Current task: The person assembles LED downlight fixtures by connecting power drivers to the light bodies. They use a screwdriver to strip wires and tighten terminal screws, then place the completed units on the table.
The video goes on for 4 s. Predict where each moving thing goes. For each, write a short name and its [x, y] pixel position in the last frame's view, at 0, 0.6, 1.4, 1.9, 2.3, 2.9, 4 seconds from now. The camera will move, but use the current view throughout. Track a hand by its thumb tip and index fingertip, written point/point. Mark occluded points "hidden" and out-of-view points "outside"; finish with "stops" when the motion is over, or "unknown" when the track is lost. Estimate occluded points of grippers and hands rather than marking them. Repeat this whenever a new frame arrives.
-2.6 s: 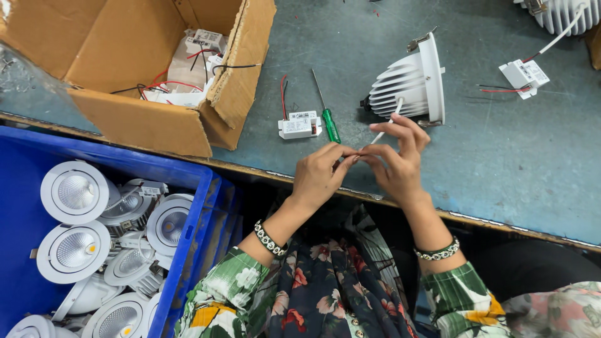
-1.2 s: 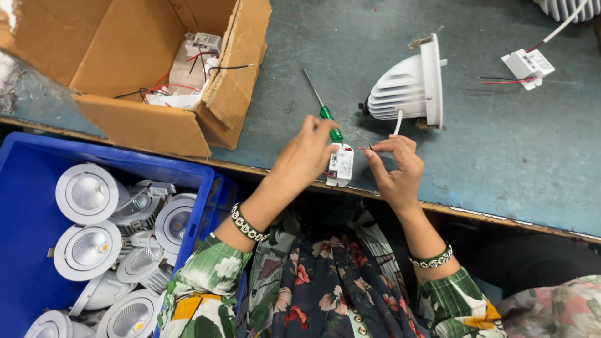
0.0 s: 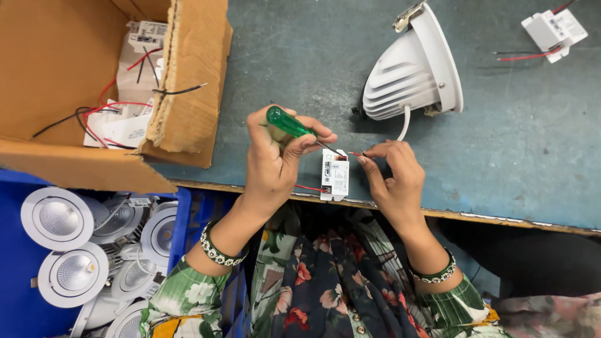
green-handled screwdriver: [299, 131] [307, 137] [312, 144] [312, 141] [312, 143] [312, 144] [313, 148]
left hand: [307, 135]/[289, 115] [313, 145]/[294, 123] [327, 151]/[307, 131] [327, 148]/[306, 128] [328, 150]/[306, 128] [330, 152]/[309, 130] [330, 156]/[312, 136]

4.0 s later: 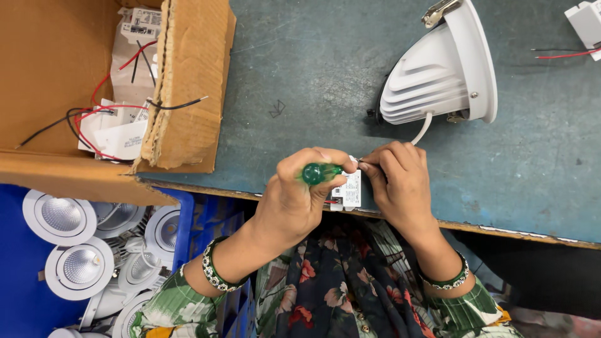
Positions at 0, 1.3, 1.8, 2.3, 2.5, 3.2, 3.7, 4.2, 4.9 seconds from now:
green-handled screwdriver: [325, 173] [338, 183] [336, 184] [331, 179] stops
white LED driver box with red and black wires: [347, 187] [353, 187] [351, 183] [349, 180] [348, 178] [349, 175] [346, 175] stops
left hand: [342, 175]/[323, 156] [348, 183]/[335, 164] [348, 183]/[335, 162] [343, 182]/[337, 165] [348, 183]/[330, 171] [354, 191]/[328, 176] [353, 186]/[329, 173] [351, 179]/[327, 161] [351, 181]/[330, 161]
right hand: [363, 164]/[367, 163] [368, 166]/[371, 162] [369, 166]/[374, 158] [368, 168]/[369, 162] [367, 170]/[367, 162] [373, 174]/[370, 166] [372, 173]/[371, 163] [384, 179]/[380, 175] [373, 175]/[374, 171]

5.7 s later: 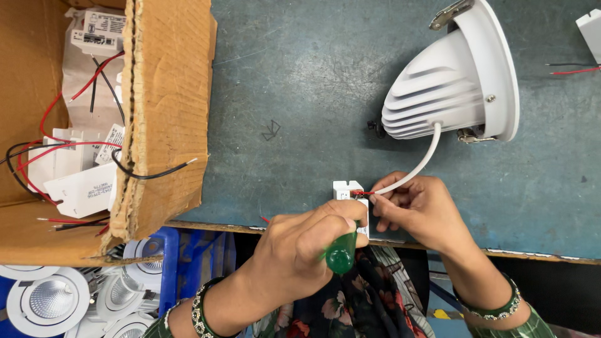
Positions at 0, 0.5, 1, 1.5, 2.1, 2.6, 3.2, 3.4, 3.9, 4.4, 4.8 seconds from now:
green-handled screwdriver: [344, 246] [340, 247] [342, 245] [351, 256] outside [420, 282] [420, 282] [420, 282] [351, 62] [430, 267] outside
white LED driver box with red and black wires: [351, 208] [351, 209] [352, 209] [353, 210] [355, 243] [352, 228] [361, 220] [362, 223] [361, 226] stops
left hand: [364, 234]/[343, 220] [365, 235]/[344, 221] [367, 237]/[344, 224] [368, 239]/[348, 231] [352, 232]/[331, 230] [362, 250]/[352, 192] [346, 229]/[355, 228] [350, 237]/[355, 225] [361, 245]/[350, 211] [360, 250]/[357, 222] [353, 244]/[358, 225]
right hand: [376, 202]/[373, 197] [377, 201]/[373, 198] [377, 201]/[371, 198] [372, 195]/[369, 198] [414, 206]/[413, 190] [425, 210]/[420, 202] [422, 215]/[420, 209] [417, 214]/[418, 208] [376, 27]/[373, 2] [457, 74]/[473, 54] [533, 261]/[561, 251]

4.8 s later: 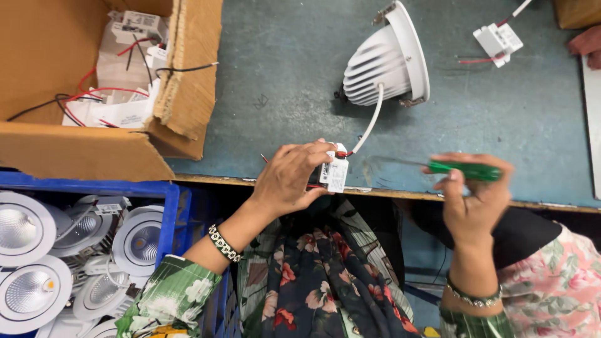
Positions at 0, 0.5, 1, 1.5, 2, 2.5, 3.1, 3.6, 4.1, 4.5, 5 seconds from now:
green-handled screwdriver: [436, 166] [463, 174] [409, 162] [400, 160] [418, 150] [413, 150] [398, 153] [414, 150] [411, 149] stops
right hand: [452, 166]/[471, 160] [479, 184]/[497, 175] [439, 174]/[459, 173] [430, 174]/[454, 171] [450, 144]/[464, 149] [446, 151]/[461, 153] [424, 159]/[444, 156] [448, 156]/[457, 155] stops

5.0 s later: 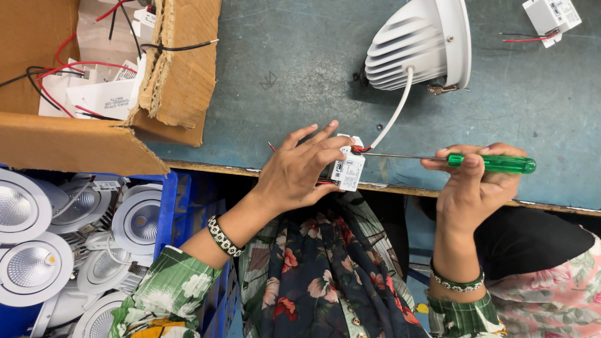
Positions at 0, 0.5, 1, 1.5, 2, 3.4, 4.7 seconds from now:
right hand: [475, 155]/[485, 154] [449, 171]/[470, 160] [477, 150]/[490, 151] [481, 159]/[493, 160] [473, 163]/[489, 163] [471, 140]/[490, 138] [475, 159]/[497, 155]

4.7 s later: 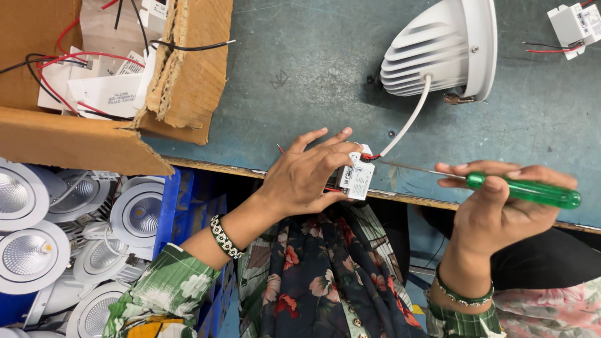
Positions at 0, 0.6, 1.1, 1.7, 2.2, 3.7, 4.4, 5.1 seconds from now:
green-handled screwdriver: [477, 180] [465, 180] [461, 185] [479, 184] [470, 183] [467, 186] [458, 184] [488, 175]
right hand: [494, 176]/[516, 172] [482, 178]/[503, 174] [470, 184]/[499, 180] [501, 185]/[518, 178] [486, 180]/[505, 178] [479, 184]/[502, 180] [456, 175]/[490, 171] [519, 172]/[516, 169]

